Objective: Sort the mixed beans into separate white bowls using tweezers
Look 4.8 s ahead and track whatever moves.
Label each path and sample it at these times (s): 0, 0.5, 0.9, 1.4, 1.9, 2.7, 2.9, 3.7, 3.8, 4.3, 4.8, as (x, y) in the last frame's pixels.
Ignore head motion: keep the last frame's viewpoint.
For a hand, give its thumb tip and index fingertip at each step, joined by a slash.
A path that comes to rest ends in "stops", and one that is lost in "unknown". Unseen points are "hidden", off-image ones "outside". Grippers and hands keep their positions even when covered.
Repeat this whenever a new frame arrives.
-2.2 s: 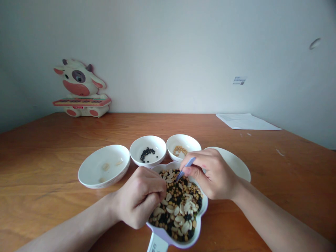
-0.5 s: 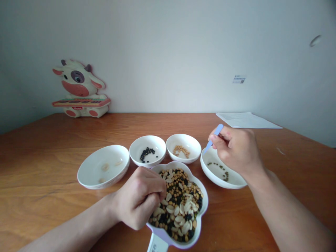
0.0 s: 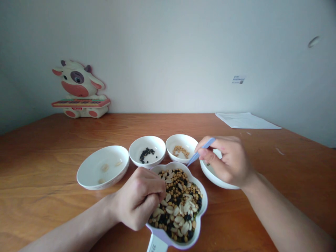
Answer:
light purple tweezers: (201, 152) (181, 172) (180, 173) (186, 168) (222, 136) (176, 172) (182, 172) (179, 176) (179, 176) (180, 174) (183, 170)
right hand: (200, 148)/(199, 157) (180, 171)/(181, 182) (179, 172)/(183, 184) (184, 165)/(183, 177) (218, 134)/(217, 142) (177, 172)/(177, 181) (180, 171)/(183, 182) (178, 176)/(179, 187) (178, 176)/(179, 187) (179, 174)/(180, 185) (181, 169)/(183, 180)

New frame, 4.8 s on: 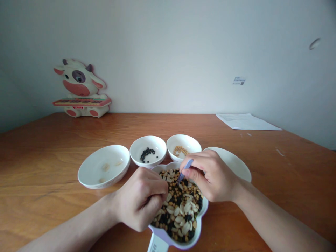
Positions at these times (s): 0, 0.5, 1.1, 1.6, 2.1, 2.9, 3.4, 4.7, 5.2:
light purple tweezers: (185, 169) (182, 171) (181, 172) (180, 171) (181, 172) (179, 172) (181, 172) (179, 173) (183, 175)
right hand: (184, 168)/(186, 179) (181, 171)/(183, 181) (179, 173)/(182, 181) (179, 172)/(184, 182) (179, 173)/(182, 182) (177, 173)/(180, 182) (178, 174)/(181, 183) (177, 175)/(181, 185) (180, 178)/(186, 189)

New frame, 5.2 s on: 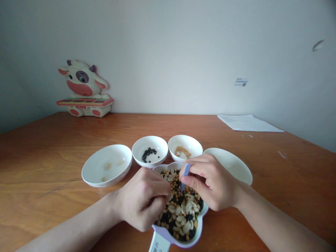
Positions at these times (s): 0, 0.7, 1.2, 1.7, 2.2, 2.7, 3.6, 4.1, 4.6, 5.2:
light purple tweezers: (185, 175) (184, 176) (190, 168) (190, 166) (182, 173) stops
right hand: (183, 178)/(188, 189) (182, 179)/(191, 192) (189, 168)/(191, 180) (189, 166)/(188, 175) (180, 176)/(195, 187) (180, 173)/(182, 184) (179, 174)/(181, 184) (179, 175)/(190, 186) (180, 175)/(197, 185) (179, 177)/(195, 186)

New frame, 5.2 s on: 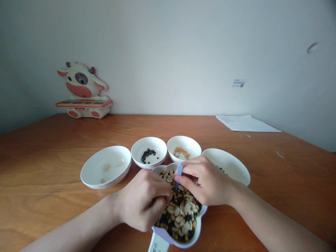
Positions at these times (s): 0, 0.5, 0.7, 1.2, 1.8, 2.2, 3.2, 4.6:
light purple tweezers: (179, 174) (180, 173) (180, 175) (183, 172) (183, 173) (187, 170) (191, 161) (185, 168)
right hand: (177, 177)/(193, 186) (179, 176)/(192, 186) (180, 177)/(193, 189) (181, 175)/(193, 186) (181, 174)/(192, 187) (184, 170)/(187, 182) (189, 161)/(190, 171) (183, 168)/(184, 179)

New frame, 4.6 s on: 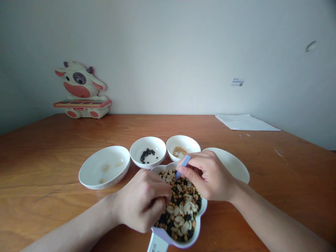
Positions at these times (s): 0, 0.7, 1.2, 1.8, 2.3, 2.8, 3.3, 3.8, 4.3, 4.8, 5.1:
light purple tweezers: (183, 167) (177, 171) (179, 172) (180, 171) (179, 173) (192, 153) (181, 170) (179, 172) (178, 172) (179, 173) (187, 161)
right hand: (180, 168)/(182, 178) (175, 174)/(188, 185) (176, 175)/(188, 185) (177, 173)/(192, 183) (176, 174)/(189, 185) (189, 154)/(189, 164) (177, 172)/(182, 183) (175, 174)/(183, 186) (176, 174)/(181, 186) (176, 175)/(184, 187) (185, 160)/(186, 170)

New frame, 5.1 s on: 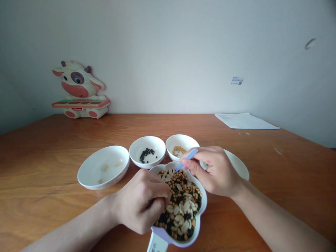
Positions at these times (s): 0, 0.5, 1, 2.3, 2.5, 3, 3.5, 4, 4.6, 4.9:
light purple tweezers: (186, 160) (198, 141) (192, 153) (178, 174) (186, 161) (197, 141) (180, 170) (176, 174) (176, 175) (182, 165)
right hand: (185, 159)/(185, 170) (196, 140)/(194, 148) (189, 153)/(188, 161) (176, 175)/(176, 185) (184, 161)/(182, 170) (195, 140)/(194, 147) (179, 170)/(178, 180) (175, 176)/(173, 184) (174, 178)/(173, 187) (181, 164)/(178, 173)

